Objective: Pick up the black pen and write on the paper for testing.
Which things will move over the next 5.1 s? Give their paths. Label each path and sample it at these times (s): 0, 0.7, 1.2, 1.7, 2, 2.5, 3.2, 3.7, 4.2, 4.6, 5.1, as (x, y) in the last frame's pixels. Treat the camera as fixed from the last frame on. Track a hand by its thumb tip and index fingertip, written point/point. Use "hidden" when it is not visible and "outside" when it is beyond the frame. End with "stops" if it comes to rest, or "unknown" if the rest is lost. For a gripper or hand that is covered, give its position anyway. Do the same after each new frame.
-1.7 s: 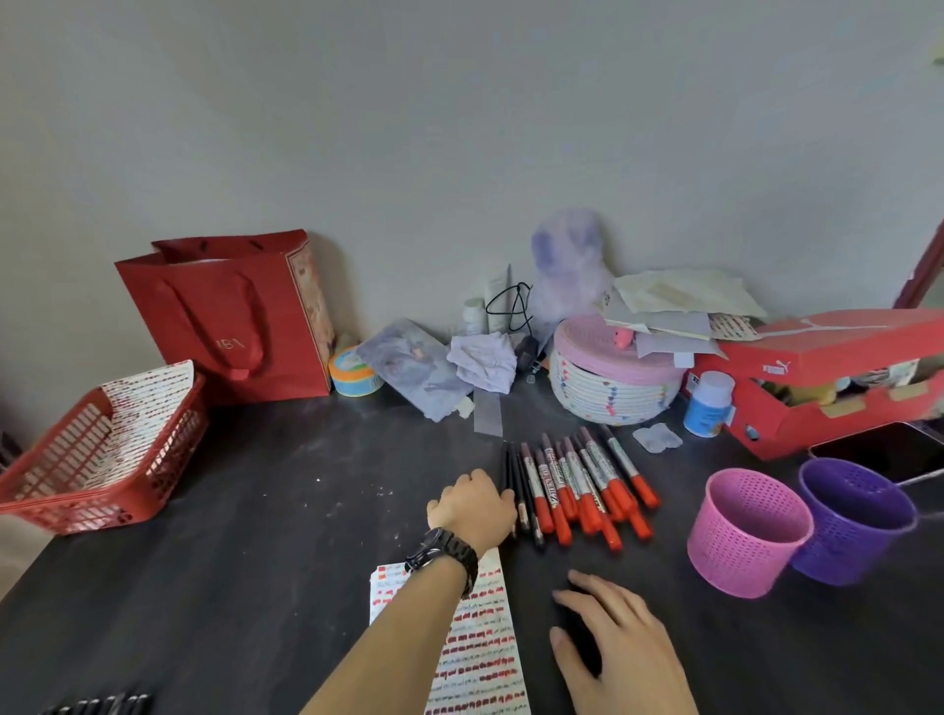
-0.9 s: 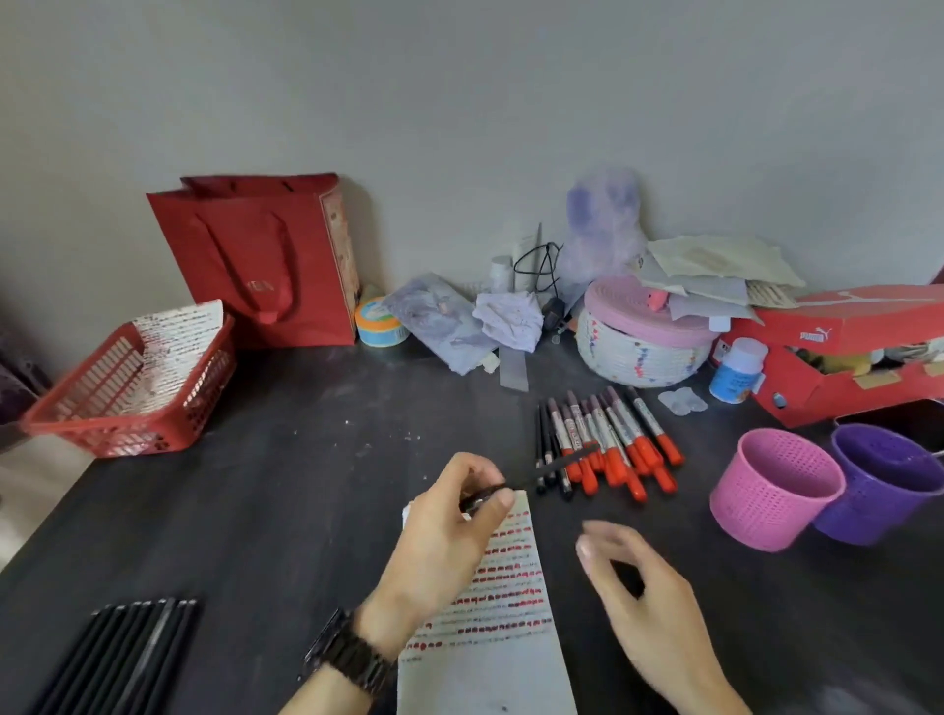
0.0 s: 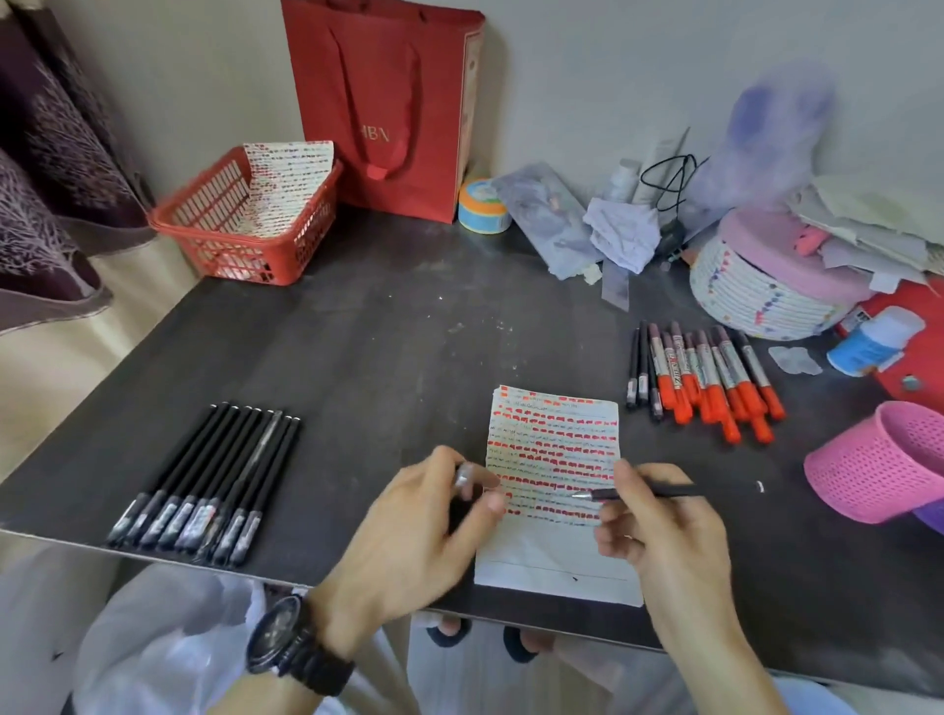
black capped pen: (637, 492) (576, 480) (573, 486) (571, 486) (571, 487) (578, 486) (617, 465) (613, 476) (598, 475) (575, 472) (566, 472)
left hand: (500, 493)/(476, 493) (525, 545)/(493, 472) (527, 541)/(493, 471) (528, 541)/(492, 473) (528, 540)/(495, 471) (528, 540)/(492, 479) (497, 464)/(511, 444) (503, 474)/(501, 454) (500, 475)/(504, 455) (500, 477)/(507, 452) (505, 486)/(512, 459)
right hand: (616, 465)/(609, 487) (540, 459)/(552, 497) (543, 474)/(552, 503) (540, 475)/(548, 498) (543, 476)/(550, 507) (541, 472)/(552, 505) (608, 448)/(588, 456) (592, 457)/(584, 464) (591, 462)/(576, 467) (569, 457)/(561, 463) (560, 458)/(552, 465)

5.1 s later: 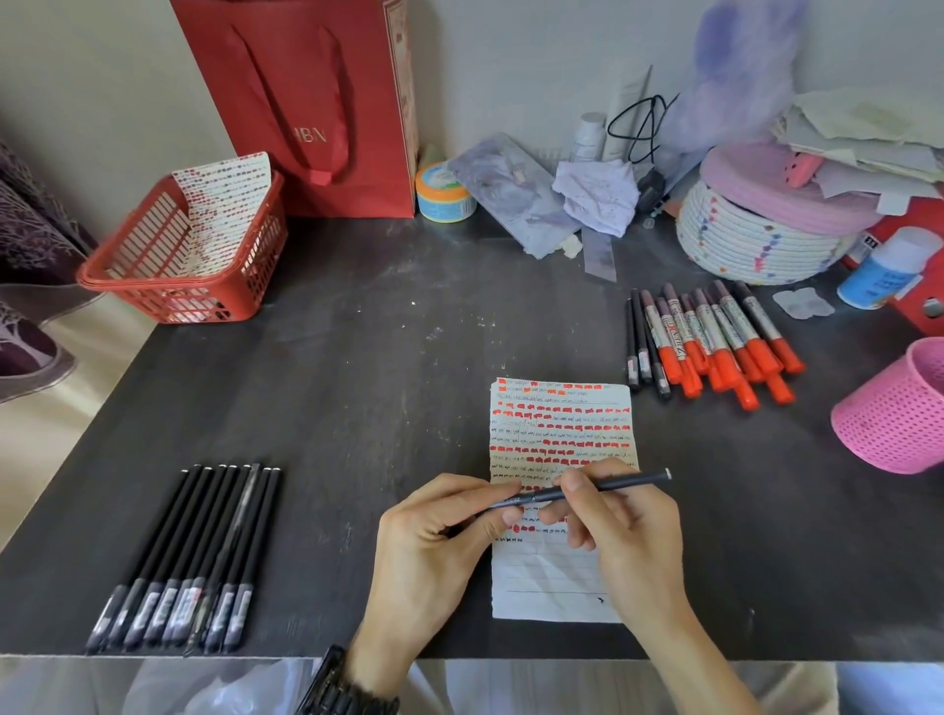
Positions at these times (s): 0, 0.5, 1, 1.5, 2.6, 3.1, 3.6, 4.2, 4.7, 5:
black capped pen: (572, 491) (563, 493) (395, 468) (81, 551) (124, 561) (130, 557) (137, 553) stops
black capped pen: (631, 345) (631, 345) (631, 345) (631, 345) (631, 345) (631, 345) (631, 345) (625, 330) (601, 320) (649, 497)
left hand: (509, 510)/(512, 478) (510, 512)/(511, 482) (371, 505)/(369, 483) (51, 629)/(50, 586) (82, 641)/(100, 597) (259, 508)/(282, 483) (638, 385)/(626, 358) (608, 353)/(605, 351) (556, 387)/(581, 371) (565, 548)/(597, 536)
right hand: (564, 473)/(557, 480) (557, 477)/(550, 477) (509, 509)/(514, 509) (361, 593)/(362, 557) (351, 611)/(354, 592) (407, 587)/(401, 553) (680, 508)/(688, 468) (684, 484)/(691, 454) (689, 473)/(695, 455) (724, 514)/(675, 464)

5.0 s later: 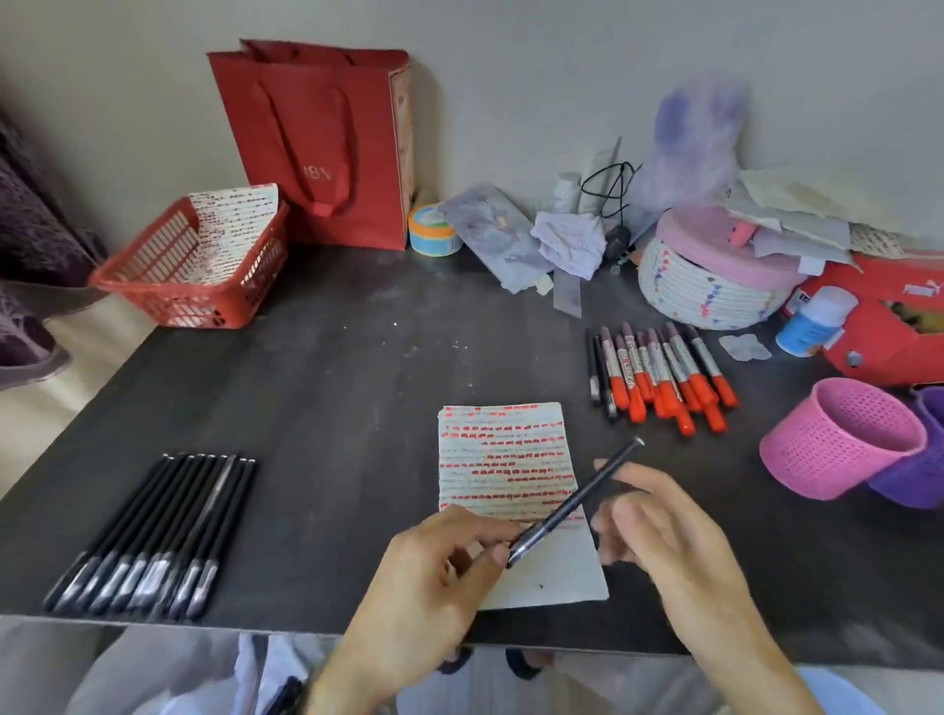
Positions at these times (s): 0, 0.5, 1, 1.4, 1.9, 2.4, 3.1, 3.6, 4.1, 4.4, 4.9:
black capped pen: (575, 501) (545, 583) (628, 469) (527, 503) (537, 511) (534, 513) (538, 513) (562, 475) (646, 452) (661, 455) (604, 463)
left hand: (500, 545)/(526, 533) (495, 611)/(501, 644) (380, 540)/(358, 553) (469, 570)/(433, 493) (475, 565)/(436, 497) (477, 568)/(436, 500) (475, 565)/(437, 500) (425, 502)/(431, 507) (482, 449)/(488, 427) (505, 452)/(515, 430) (515, 458)/(524, 429)
right hand: (622, 507)/(598, 472) (510, 586)/(504, 609) (598, 453)/(583, 466) (484, 473)/(504, 517) (502, 499)/(517, 532) (500, 499)/(515, 533) (504, 504)/(516, 533) (545, 441)/(526, 476) (638, 443)/(611, 438) (647, 448)/(617, 439) (603, 466)/(581, 453)

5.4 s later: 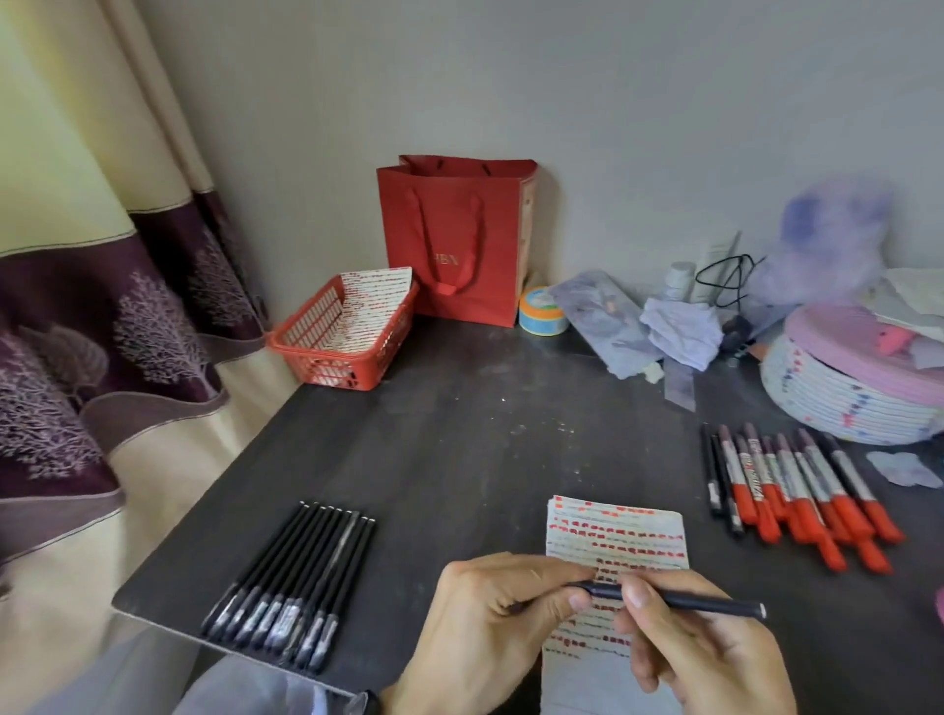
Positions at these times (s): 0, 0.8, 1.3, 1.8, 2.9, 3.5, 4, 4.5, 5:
black capped pen: (642, 596) (242, 529) (246, 551) (245, 557) hidden hidden hidden (239, 564) (239, 564)
black capped pen: (710, 470) (710, 470) (710, 470) (710, 470) (710, 470) (704, 454) (663, 406) (723, 643) (742, 655)
left hand: (588, 589)/(588, 558) (197, 569)/(210, 560) (197, 587)/(213, 572) (199, 590)/(213, 584) (698, 532)/(691, 492) (705, 463)/(676, 461) (651, 421)/(634, 427) (671, 661)/(668, 640) (553, 673)/(542, 663)
right hand: (618, 593)/(613, 596) (377, 652)/(392, 608) (385, 647)/(395, 613) (391, 647)/(398, 616) (754, 661)/(758, 639) (748, 625)/(748, 616) (744, 627)/(746, 622) (719, 638)/(702, 625) (718, 638)/(701, 652)

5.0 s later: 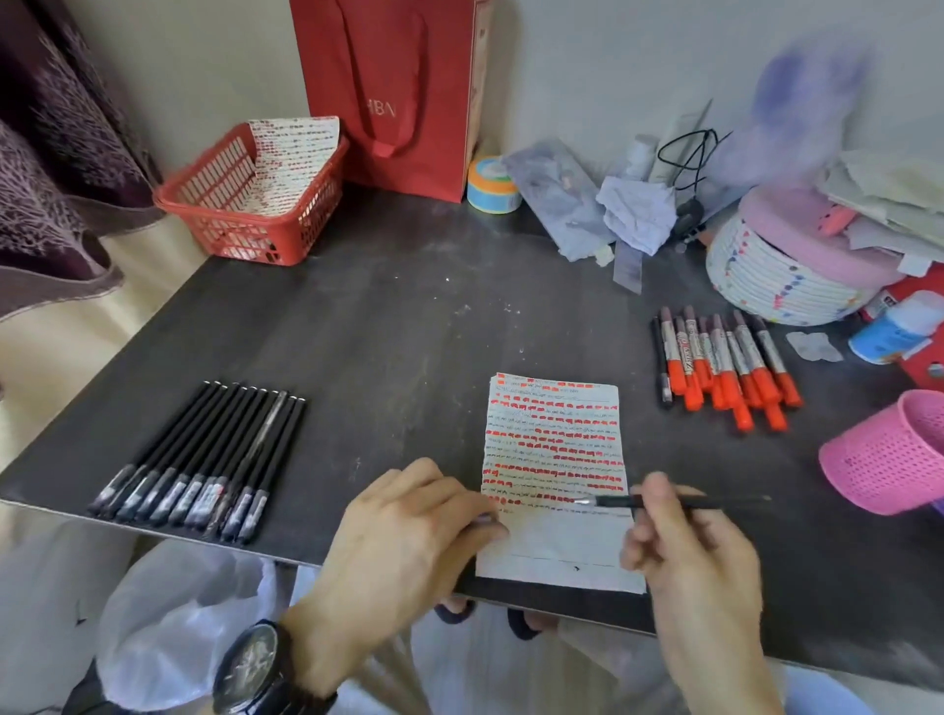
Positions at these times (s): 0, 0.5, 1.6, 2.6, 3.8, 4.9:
black capped pen: (671, 501) (615, 473) (593, 481) (592, 484) (604, 468) (554, 472)
left hand: (495, 528)/(484, 520) (521, 531)/(498, 458) (517, 525)/(495, 457) (520, 528)/(496, 474) (473, 464)/(494, 424) (490, 482)/(498, 456)
right hand: (655, 487)/(635, 501) (565, 449)/(563, 458) (547, 467)/(554, 497) (547, 471)/(554, 501) (587, 446)/(576, 455) (533, 460)/(533, 460)

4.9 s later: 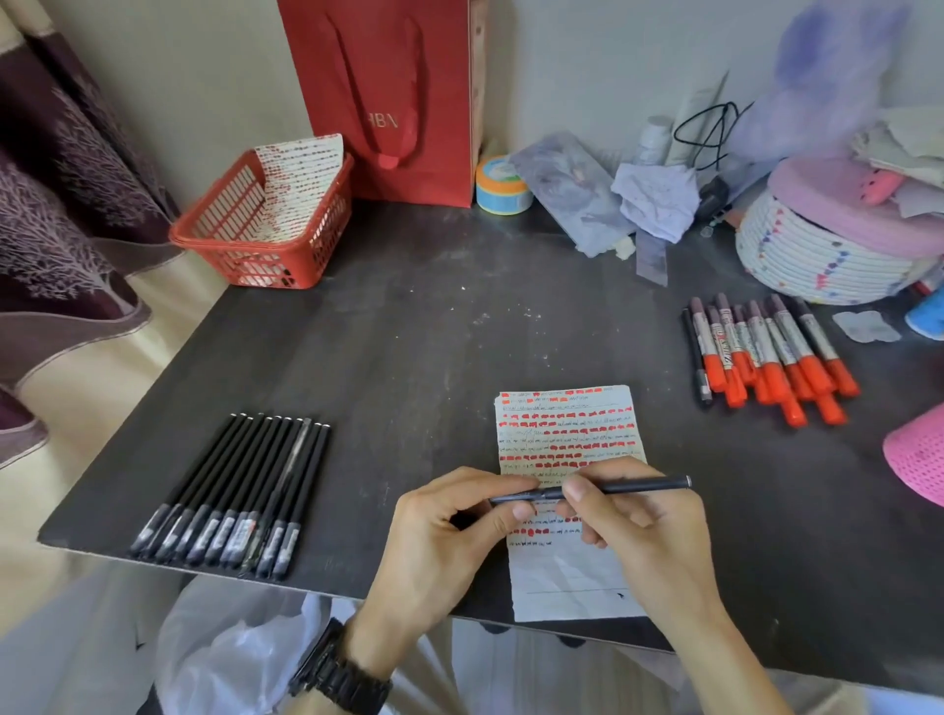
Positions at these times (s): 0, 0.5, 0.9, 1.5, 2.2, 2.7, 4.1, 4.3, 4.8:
black capped pen: (590, 489) (362, 482) (168, 462) (166, 480) (155, 483) stops
black capped pen: (696, 358) (696, 358) (696, 358) (696, 358) (696, 358) (696, 358) (624, 314) (566, 401) (578, 449)
left hand: (523, 503)/(529, 475) (335, 504)/(343, 481) (150, 488)/(154, 485) (119, 505)/(142, 495) (133, 517)/(136, 518) (259, 440)/(268, 418) (572, 335)/(564, 367) (561, 449)/(527, 443) (552, 482)/(529, 447)
right hand: (567, 479)/(566, 479) (390, 535)/(395, 490) (351, 565)/(357, 534) (359, 562)/(364, 541) (357, 557)/(363, 542) (386, 553)/(387, 515) (735, 481)/(741, 465) (740, 476)/(744, 461) (678, 514)/(680, 473)

